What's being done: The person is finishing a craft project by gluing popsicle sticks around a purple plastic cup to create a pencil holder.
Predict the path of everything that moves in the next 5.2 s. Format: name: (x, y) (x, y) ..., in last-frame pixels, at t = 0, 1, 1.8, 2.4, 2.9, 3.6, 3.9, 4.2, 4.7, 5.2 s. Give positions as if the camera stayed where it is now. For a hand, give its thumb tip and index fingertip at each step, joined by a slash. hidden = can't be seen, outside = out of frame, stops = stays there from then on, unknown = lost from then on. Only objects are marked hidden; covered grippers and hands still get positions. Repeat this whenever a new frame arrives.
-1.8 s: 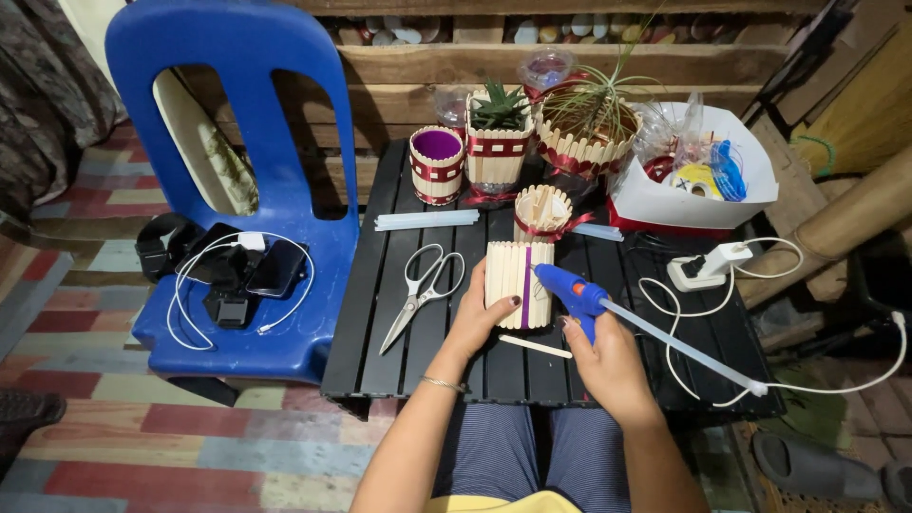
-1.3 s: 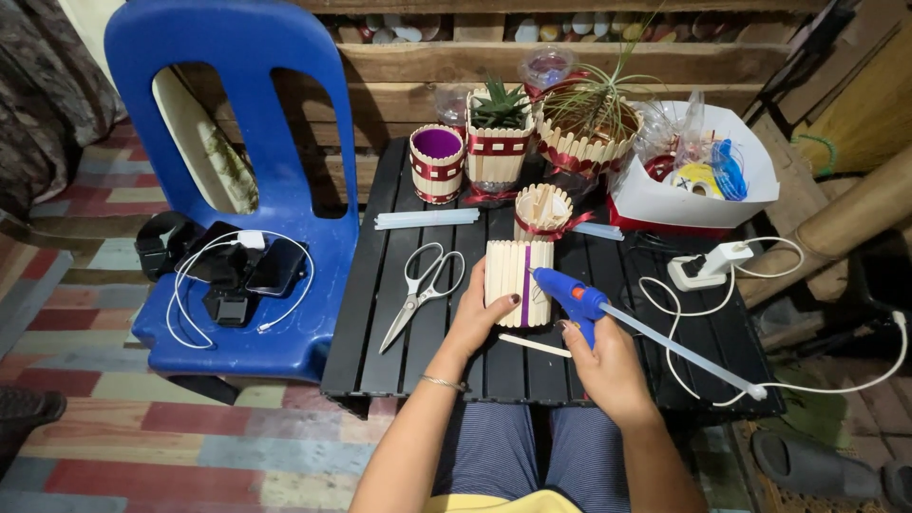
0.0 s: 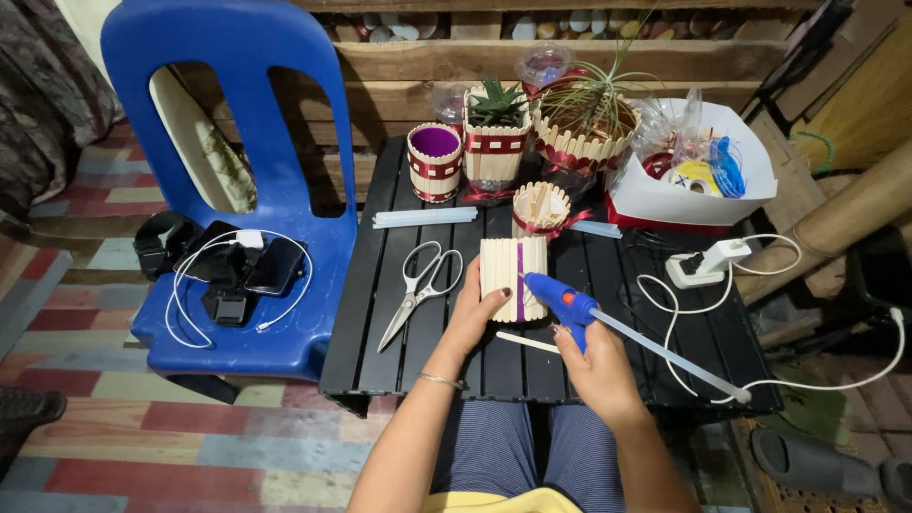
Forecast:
left hand: (516, 289)/(492, 250) (506, 290)/(490, 251) (504, 288)/(488, 250) stops
right hand: (559, 335)/(569, 329) (561, 332)/(566, 334) (562, 337)/(566, 335) (559, 337)/(563, 338) (560, 339)/(566, 334) (556, 340)/(562, 333) (560, 341)/(560, 319) (574, 340)/(555, 320) (565, 342)/(549, 347) (566, 339)/(557, 357)

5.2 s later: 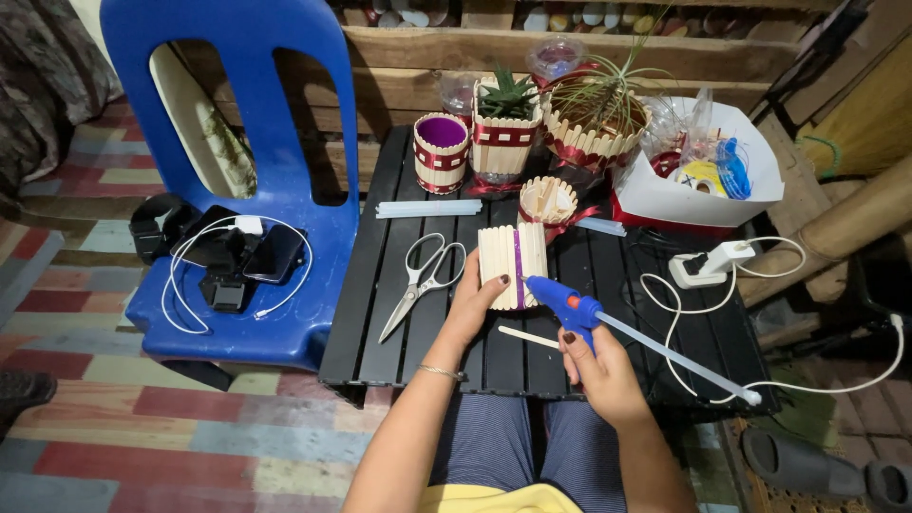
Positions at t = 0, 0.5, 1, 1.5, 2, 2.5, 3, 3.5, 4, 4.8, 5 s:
right hand: (571, 335)/(561, 352) (570, 341)/(562, 351) (567, 343)/(560, 347) (568, 345)/(564, 351) (570, 347)/(564, 343) (569, 344)/(565, 350) (571, 351)/(562, 328) stops

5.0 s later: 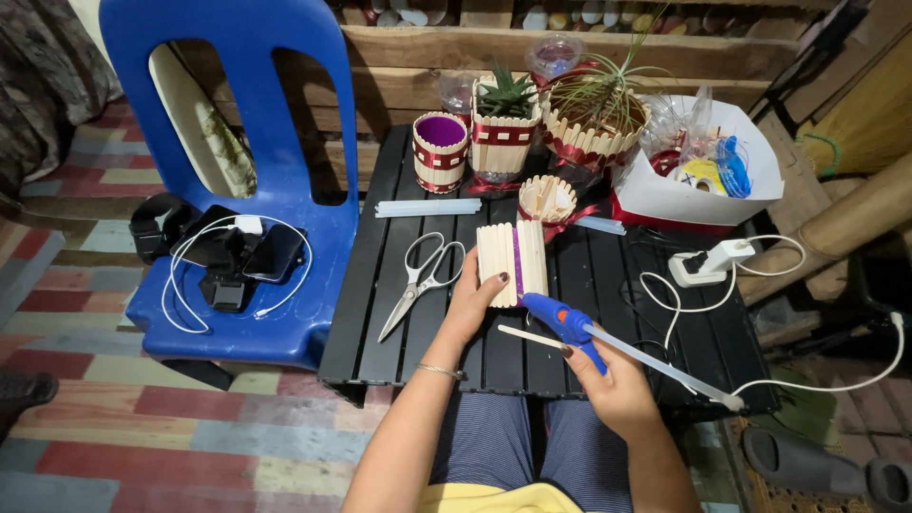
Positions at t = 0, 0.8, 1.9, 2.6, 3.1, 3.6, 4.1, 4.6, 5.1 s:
blue hot glue gun: (563, 318) (571, 308) (576, 274) (574, 275) (565, 302) (637, 294) (623, 292) stops
right hand: (571, 352)/(563, 326) (572, 340)/(567, 334) (568, 303)/(566, 308) (569, 301)/(564, 307) (566, 332)/(559, 323) (615, 307)/(617, 321) (599, 316)/(611, 293) (654, 350)/(675, 335) (600, 358)/(586, 354)

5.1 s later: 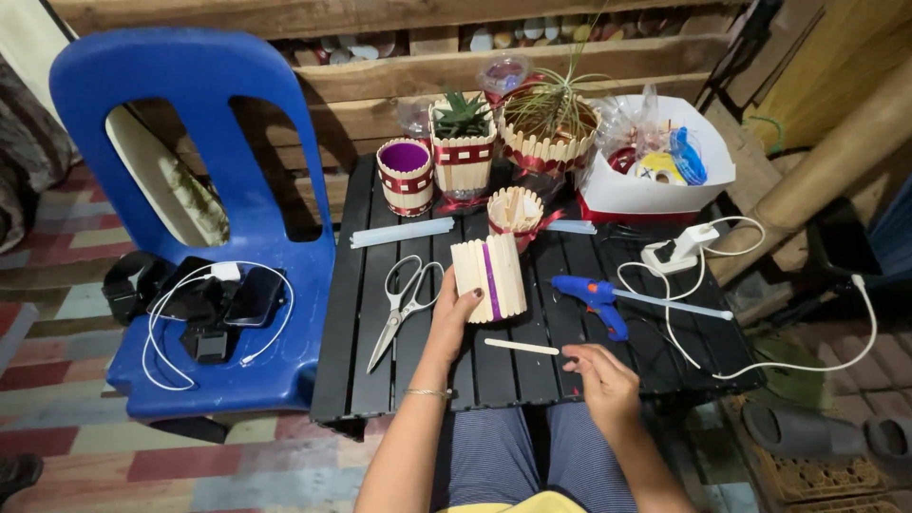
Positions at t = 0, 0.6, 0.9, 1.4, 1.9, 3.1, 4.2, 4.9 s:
wooden popsicle stick: (522, 346) (508, 350) (516, 363) (522, 295) (505, 285) (490, 282) stops
left hand: (478, 291)/(467, 257) (481, 289)/(466, 256) (473, 283)/(461, 255) (482, 288)/(466, 255) (484, 288)/(466, 254) (489, 287)/(468, 253) (504, 296)/(468, 253) (504, 296)/(469, 253)
right hand: (584, 357)/(570, 355) (511, 352)/(514, 355) (527, 372)/(522, 359) (527, 279)/(524, 246) (507, 265)/(506, 237) (494, 252)/(493, 237) (493, 256)/(491, 241) (491, 258)/(489, 246)

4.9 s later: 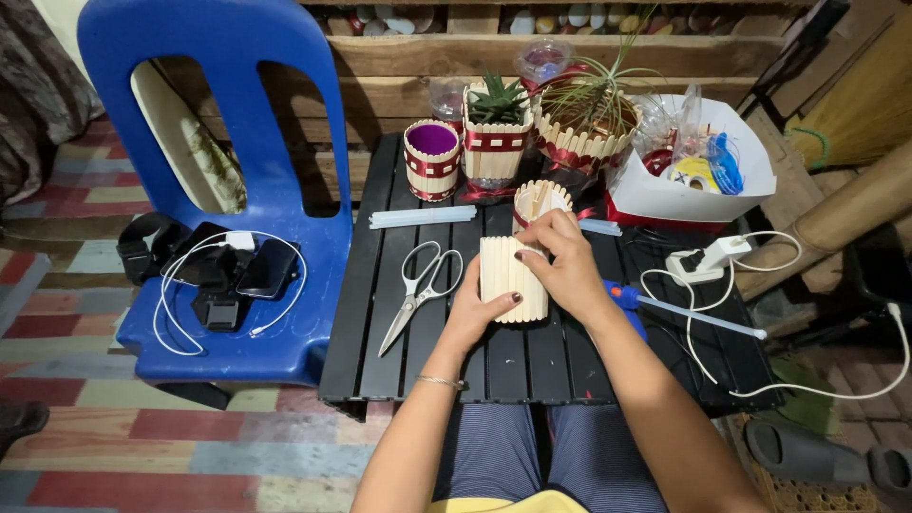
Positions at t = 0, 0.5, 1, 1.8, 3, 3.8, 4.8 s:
left hand: (530, 293)/(494, 245) (525, 294)/(492, 245) (526, 295)/(493, 243) (531, 302)/(490, 244) (537, 307)/(490, 238) (537, 311)/(490, 242) (532, 314)/(497, 247)
right hand: (518, 252)/(518, 240) (535, 244)/(521, 231) (524, 249)/(516, 241) (524, 263)/(515, 249) (532, 269)/(528, 255) (532, 259)/(524, 239) (537, 260)/(530, 255)

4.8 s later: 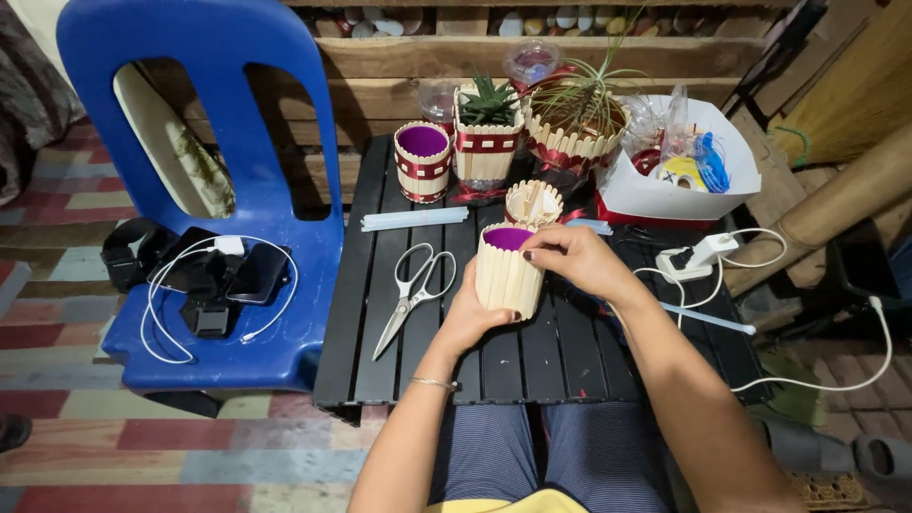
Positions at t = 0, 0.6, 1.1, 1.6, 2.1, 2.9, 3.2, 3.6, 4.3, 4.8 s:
left hand: (524, 315)/(489, 249) (523, 316)/(486, 246) (527, 315)/(487, 246) (526, 306)/(487, 247) (525, 307)/(486, 248) (519, 293)/(489, 254) (520, 292)/(489, 253) (520, 299)/(492, 254) (529, 317)/(485, 248) (521, 311)/(482, 257)
right hand: (528, 262)/(522, 257) (529, 289)/(514, 266) (525, 291)/(515, 262) (526, 288)/(517, 262) (529, 272)/(528, 276) (524, 278)/(517, 271) (520, 279)/(513, 261) (537, 270)/(524, 252) (536, 309)/(521, 275) (595, 291)/(591, 330)

